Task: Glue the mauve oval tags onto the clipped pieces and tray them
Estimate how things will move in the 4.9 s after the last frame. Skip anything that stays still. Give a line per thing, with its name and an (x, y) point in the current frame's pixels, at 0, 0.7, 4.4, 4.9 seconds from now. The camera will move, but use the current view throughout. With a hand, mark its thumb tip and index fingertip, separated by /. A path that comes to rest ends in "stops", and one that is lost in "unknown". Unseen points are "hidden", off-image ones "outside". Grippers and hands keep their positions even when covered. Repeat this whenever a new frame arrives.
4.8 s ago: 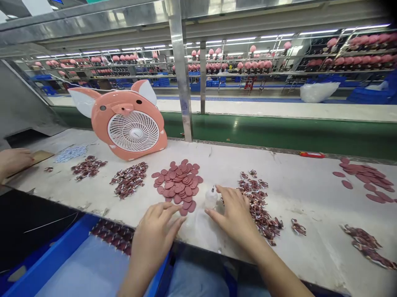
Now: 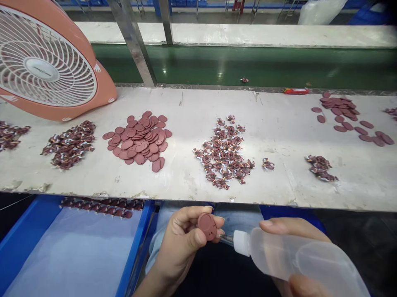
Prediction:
translucent glue bottle: (301, 261) (300, 252) (172, 157) (172, 157)
small brown and white clipped piece: (244, 80) (244, 80) (236, 143) (230, 226)
right hand: (297, 278)/(270, 229) (292, 268)/(268, 221) (241, 147)/(231, 142) (232, 226)/(221, 215)

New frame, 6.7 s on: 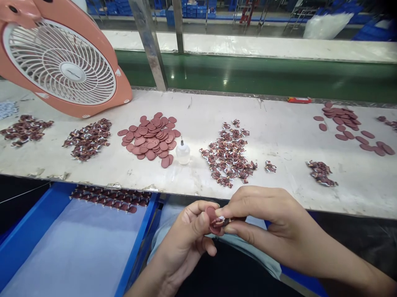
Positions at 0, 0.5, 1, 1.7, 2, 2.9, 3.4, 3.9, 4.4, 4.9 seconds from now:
mauve oval tag: (213, 220) (211, 220) (200, 219) (205, 211) (203, 212) (193, 215) (191, 218) (191, 185) (151, 196) (137, 215)
small brown and white clipped piece: (220, 221) (218, 218) (207, 216) (210, 209) (208, 209) (197, 210) (198, 212) (185, 198) (138, 204) (128, 217)
left hand: (209, 211)/(216, 213) (203, 212)/(216, 210) (192, 211)/(207, 210) (200, 203)/(209, 208) (198, 204)/(207, 207) (185, 206)/(198, 205) (184, 206)/(199, 209) (185, 208)/(185, 203) (144, 203)/(145, 203) (134, 217)/(134, 216)

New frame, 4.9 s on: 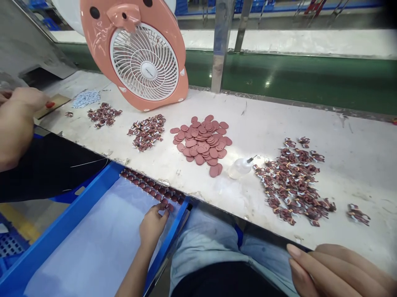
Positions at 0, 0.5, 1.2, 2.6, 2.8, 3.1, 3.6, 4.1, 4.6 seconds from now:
translucent glue bottle: (241, 167) (241, 167) (242, 164) hidden outside outside outside outside outside
mauve oval tag: (213, 172) (213, 172) hidden (258, 233) (267, 240) (285, 256) (289, 258) stops
left hand: (168, 208)/(167, 207) (170, 204)/(166, 204) (213, 197)/(210, 174) (258, 227)/(260, 218) (263, 232)/(267, 221) (282, 258)/(281, 237) (289, 265)/(285, 239) stops

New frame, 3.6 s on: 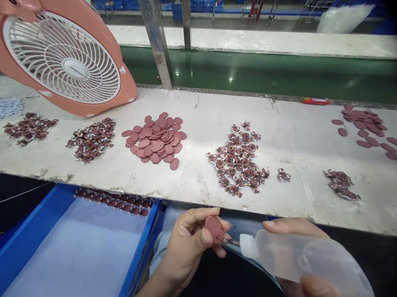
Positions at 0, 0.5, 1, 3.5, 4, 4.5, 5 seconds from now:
translucent glue bottle: (307, 262) (307, 265) (310, 266) (194, 136) stops
mauve oval tag: (214, 229) (214, 230) (213, 231) hidden hidden (208, 216) (218, 235)
small brown and white clipped piece: (136, 69) (136, 69) (136, 69) (226, 66) (247, 71) hidden hidden
right hand: (306, 273)/(273, 229) (304, 268)/(272, 229) (304, 280)/(274, 229) (220, 85)/(220, 82) (240, 72)/(242, 74) (273, 165)/(263, 160) (244, 255)/(237, 249)

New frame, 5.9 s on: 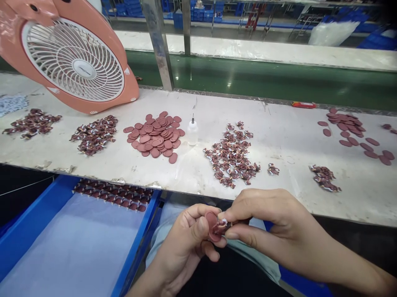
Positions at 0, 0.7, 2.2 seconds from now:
small brown and white clipped piece: (221, 226) (219, 224) (226, 236)
left hand: (209, 216)/(219, 217) (209, 212)/(217, 213) (212, 227)/(219, 211)
right hand: (228, 229)/(222, 229) (227, 229)/(222, 231) (235, 239)/(220, 235)

